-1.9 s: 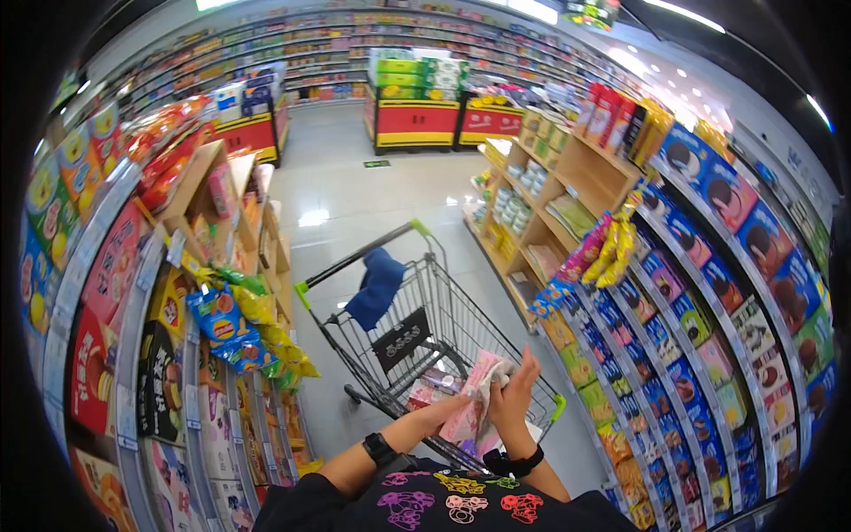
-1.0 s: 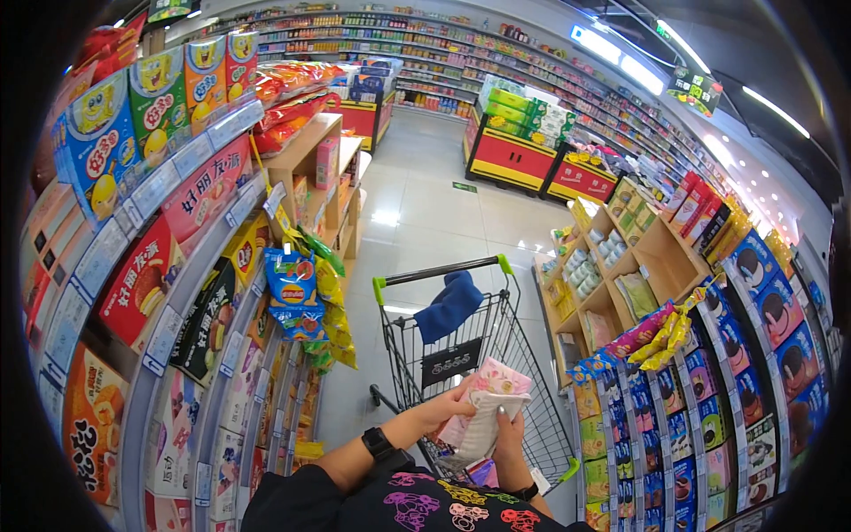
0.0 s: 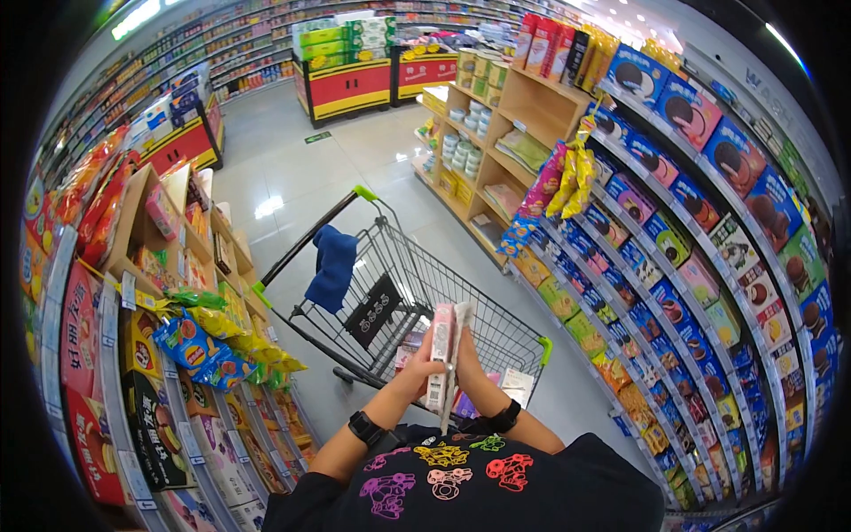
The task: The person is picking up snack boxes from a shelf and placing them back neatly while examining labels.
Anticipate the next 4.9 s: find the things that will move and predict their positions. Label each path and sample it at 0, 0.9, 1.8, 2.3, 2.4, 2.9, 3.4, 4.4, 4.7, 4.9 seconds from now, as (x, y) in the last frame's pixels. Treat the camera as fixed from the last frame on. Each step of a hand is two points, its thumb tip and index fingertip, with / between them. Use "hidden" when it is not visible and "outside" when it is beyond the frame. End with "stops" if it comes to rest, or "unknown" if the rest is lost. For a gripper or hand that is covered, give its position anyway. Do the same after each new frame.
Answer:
light pink snack box: (440, 354) (462, 330) (461, 369) (449, 379) (449, 384) (460, 393) stops
off-white wiping cloth: (460, 332) (477, 398) (495, 397) (454, 393) (447, 390) (436, 372) (418, 367) (435, 323) (480, 313) (513, 332)
pink floral Pejoy box: (406, 359) (406, 359) (406, 359) (406, 359) (406, 359) (406, 359) (412, 361) (418, 322) (443, 317) (463, 332)
left hand: (444, 370)/(441, 323) (496, 365)/(453, 298) (468, 356)/(472, 338) (445, 351)/(444, 362) (446, 356)/(445, 368) (422, 354)/(422, 364) (401, 349)/(399, 358) (414, 322)/(407, 317) (437, 324)/(433, 315) (461, 327)/(457, 315)
right hand: (466, 320)/(446, 313) (486, 348)/(466, 350) (488, 352)/(479, 352) (450, 370)/(457, 375) (450, 373)/(457, 379) (427, 364)/(432, 368) (418, 356)/(437, 361) (432, 325)/(439, 316) (480, 324)/(485, 296) (513, 354)/(518, 314)

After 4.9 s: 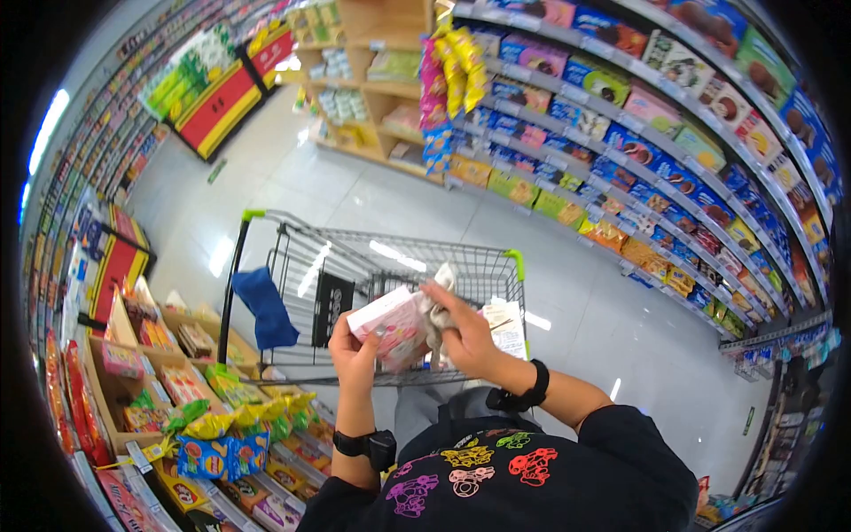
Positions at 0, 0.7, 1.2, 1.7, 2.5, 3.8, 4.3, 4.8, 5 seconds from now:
off-white wiping cloth: (436, 309) (475, 321) (481, 306) (462, 295) (406, 312) (386, 302) (386, 302) hidden hidden
pink floral Pejoy box: (391, 326) (445, 343) (485, 367) (450, 354) (360, 350) (512, 419) outside outside outside
left hand: (378, 330)/(369, 316) (395, 319)/(393, 295) (467, 331)/(509, 318) (445, 341)/(472, 319) (337, 346)/(353, 326) (469, 458)/(488, 393) outside unknown
right hand: (453, 330)/(430, 287) (530, 392)/(523, 340) (530, 404)/(509, 352) (479, 398)/(471, 351) (382, 290)/(382, 284) (538, 386)/(533, 392) outside outside outside

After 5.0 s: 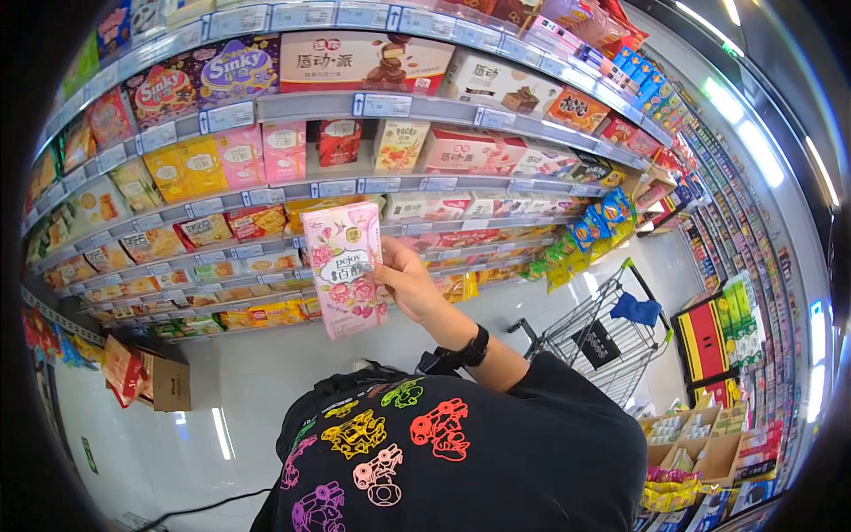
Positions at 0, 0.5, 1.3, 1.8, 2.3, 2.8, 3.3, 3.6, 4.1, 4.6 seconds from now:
pink floral Pejoy box: (346, 269) (372, 244) (423, 233) (428, 219) (460, 170) (502, 105) outside outside stops
right hand: (368, 269)/(362, 246) (392, 249)/(387, 225) (435, 241)/(436, 222) (436, 248)/(436, 226) (424, 237)/(427, 211) (505, 130)/(520, 100) outside outside outside outside

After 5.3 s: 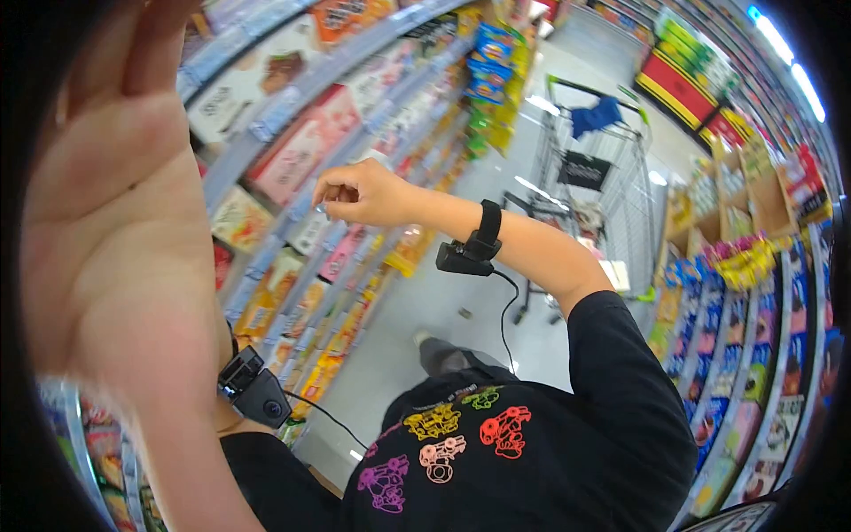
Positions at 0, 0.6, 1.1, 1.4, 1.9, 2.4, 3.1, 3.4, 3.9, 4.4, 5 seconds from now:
white Pejoy box: (613, 275) (613, 275) (612, 278) (624, 277) (651, 257) (659, 241) (430, 382) (324, 495) outside (232, 497) hidden
right hand: (329, 207)/(320, 202) (566, 213)/(564, 208) (612, 282)/(617, 295) (620, 266)/(628, 293) (655, 259)/(656, 278) (663, 268)/(677, 237) (436, 394)/(420, 372) (344, 491)/(326, 480) outside/(280, 524) (254, 488)/(226, 478) unknown

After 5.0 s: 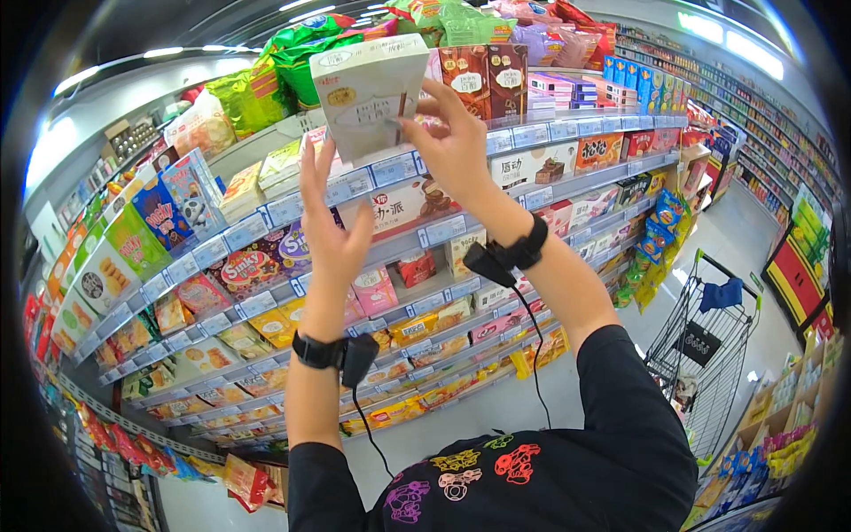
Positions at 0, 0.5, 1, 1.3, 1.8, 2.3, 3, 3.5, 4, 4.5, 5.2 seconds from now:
left hand: (358, 199)/(310, 142) (345, 159)/(320, 116) (343, 163)/(333, 128) (344, 159)/(334, 126) (354, 152)/(340, 119) (362, 159)/(356, 149) (359, 158)/(357, 136) (441, 142)/(430, 110) (712, 271)/(720, 250) (678, 419)/(680, 410) (676, 439)/(671, 424)
right hand: (403, 122)/(415, 78) (389, 111)/(400, 81) (389, 118)/(402, 85) (388, 119)/(396, 89) (388, 123)/(392, 87) (386, 129)/(390, 115) (385, 130)/(388, 127) (524, 139)/(534, 130) (711, 334)/(713, 332) (689, 438)/(702, 440) (685, 443)/(692, 442)

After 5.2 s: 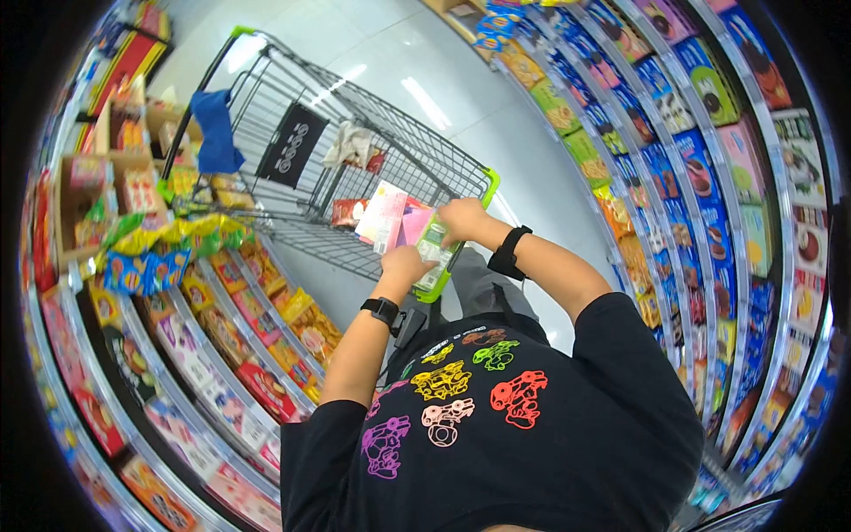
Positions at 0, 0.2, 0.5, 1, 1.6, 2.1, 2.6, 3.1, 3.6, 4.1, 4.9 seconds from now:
green Pocky box: (435, 242) (434, 239) (391, 233) (400, 517) outside outside outside outside outside outside outside
left hand: (437, 267)/(411, 262) (440, 259)/(412, 262) (399, 263)/(381, 256) outside outside outside outside outside outside outside outside
right hand: (447, 248)/(448, 221) (445, 244)/(444, 215) (378, 229)/(378, 198) outside outside outside outside outside outside outside outside

